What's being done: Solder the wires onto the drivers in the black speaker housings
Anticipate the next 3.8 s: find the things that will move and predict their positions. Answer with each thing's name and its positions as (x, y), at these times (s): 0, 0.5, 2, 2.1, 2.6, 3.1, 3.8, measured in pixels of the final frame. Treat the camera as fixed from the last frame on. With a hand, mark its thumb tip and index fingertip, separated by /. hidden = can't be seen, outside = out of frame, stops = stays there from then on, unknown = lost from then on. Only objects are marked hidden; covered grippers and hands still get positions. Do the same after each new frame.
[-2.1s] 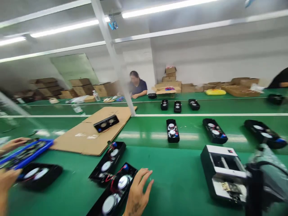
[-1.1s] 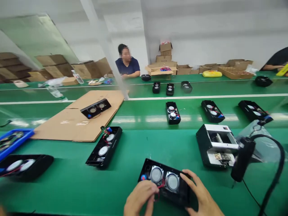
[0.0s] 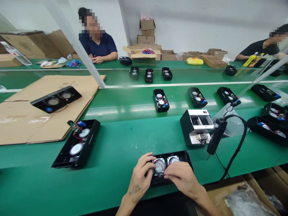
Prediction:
black speaker housing with two drivers: (167, 167) (168, 167) (165, 155) (165, 155) (165, 155) (165, 155) (169, 167)
left hand: (150, 166)/(157, 168) (157, 183)/(160, 177) (162, 168)/(154, 161) (162, 168)/(154, 161) (161, 168)/(154, 160) (162, 167)/(154, 162) (160, 185)/(158, 179)
right hand: (167, 171)/(164, 175) (175, 179)/(166, 183) (164, 165)/(161, 156) (164, 165)/(160, 157) (164, 165)/(159, 153) (164, 164)/(160, 156) (205, 144)/(214, 135)

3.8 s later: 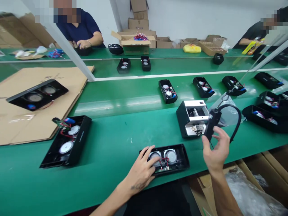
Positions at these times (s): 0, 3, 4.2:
black speaker housing with two drivers: (165, 160) (165, 153) (163, 151)
black corded electric screwdriver: (212, 125) (185, 166) (220, 134)
left hand: (156, 176)/(154, 171) (162, 165)/(161, 164) (161, 166)/(156, 164)
right hand: (201, 135)/(210, 126) (161, 170)/(166, 162) (206, 130)/(211, 129)

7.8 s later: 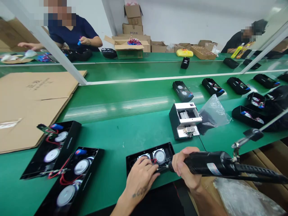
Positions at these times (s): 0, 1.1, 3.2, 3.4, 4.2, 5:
black speaker housing with two drivers: (151, 160) (149, 160) (137, 92) stops
black speaker housing with two drivers: (74, 180) (74, 180) (74, 180) (86, 185) (158, 165) (157, 164)
black corded electric screwdriver: (202, 164) hidden hidden hidden (201, 129) (201, 129)
left hand: (158, 170)/(158, 167) (158, 171)/(158, 166) (25, 200)/(25, 198) (66, 197)/(69, 194) (132, 200)/(133, 199) (141, 177)/(151, 173)

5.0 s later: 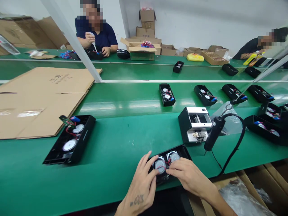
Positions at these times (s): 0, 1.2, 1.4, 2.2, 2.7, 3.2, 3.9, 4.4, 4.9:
black speaker housing with two drivers: (167, 164) (168, 163) (169, 164) (168, 160) (164, 153) (166, 152) (165, 164) (164, 160) (165, 160)
black corded electric screwdriver: (214, 134) (214, 134) (214, 134) (214, 134) (214, 134) (214, 134) (214, 136) (242, 131) (235, 147)
left hand: (151, 176)/(161, 173) (163, 182)/(164, 172) (164, 183)/(163, 175) (164, 176)/(164, 170) (162, 169)/(155, 164) (161, 167)/(155, 162) (161, 180)/(159, 176) (161, 175)/(157, 172) (163, 175)/(158, 172)
right hand: (173, 171)/(164, 174) (169, 179)/(165, 178) (172, 177)/(165, 180) (169, 173)/(162, 172) (165, 165)/(158, 158) (162, 162)/(156, 154) (206, 134)/(213, 131) (224, 124)/(231, 124) (214, 142)/(219, 137)

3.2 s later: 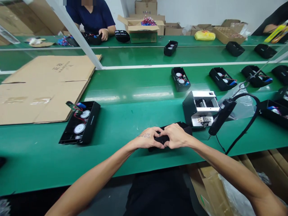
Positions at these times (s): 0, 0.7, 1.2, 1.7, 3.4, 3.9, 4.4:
black speaker housing with two drivers: (169, 136) (169, 146) (167, 143) stops
black corded electric screwdriver: (222, 118) (219, 121) (253, 112) (242, 128) (218, 153) (238, 110) (257, 149)
left hand: (164, 148)/(158, 144) (164, 159)/(161, 156) (163, 156)/(160, 153) (166, 156)/(161, 153) (166, 155)/(163, 152) (167, 154)/(168, 151) (174, 153)/(172, 152)
right hand: (164, 145)/(159, 137) (210, 118)/(218, 116) (233, 106)/(241, 105) (219, 124)/(225, 119) (184, 134)/(183, 138) (215, 106)/(223, 107) (227, 144)/(235, 136)

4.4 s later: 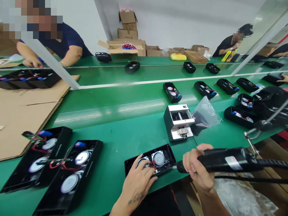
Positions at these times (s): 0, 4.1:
black speaker housing with two drivers: (151, 164) (136, 99)
black speaker housing with two drivers: (74, 174) (141, 167)
black corded electric screwdriver: (216, 161) (189, 131)
left hand: (157, 174)/(156, 174) (125, 196)/(131, 190)
right hand: (195, 159)/(200, 150) (175, 167)/(165, 152)

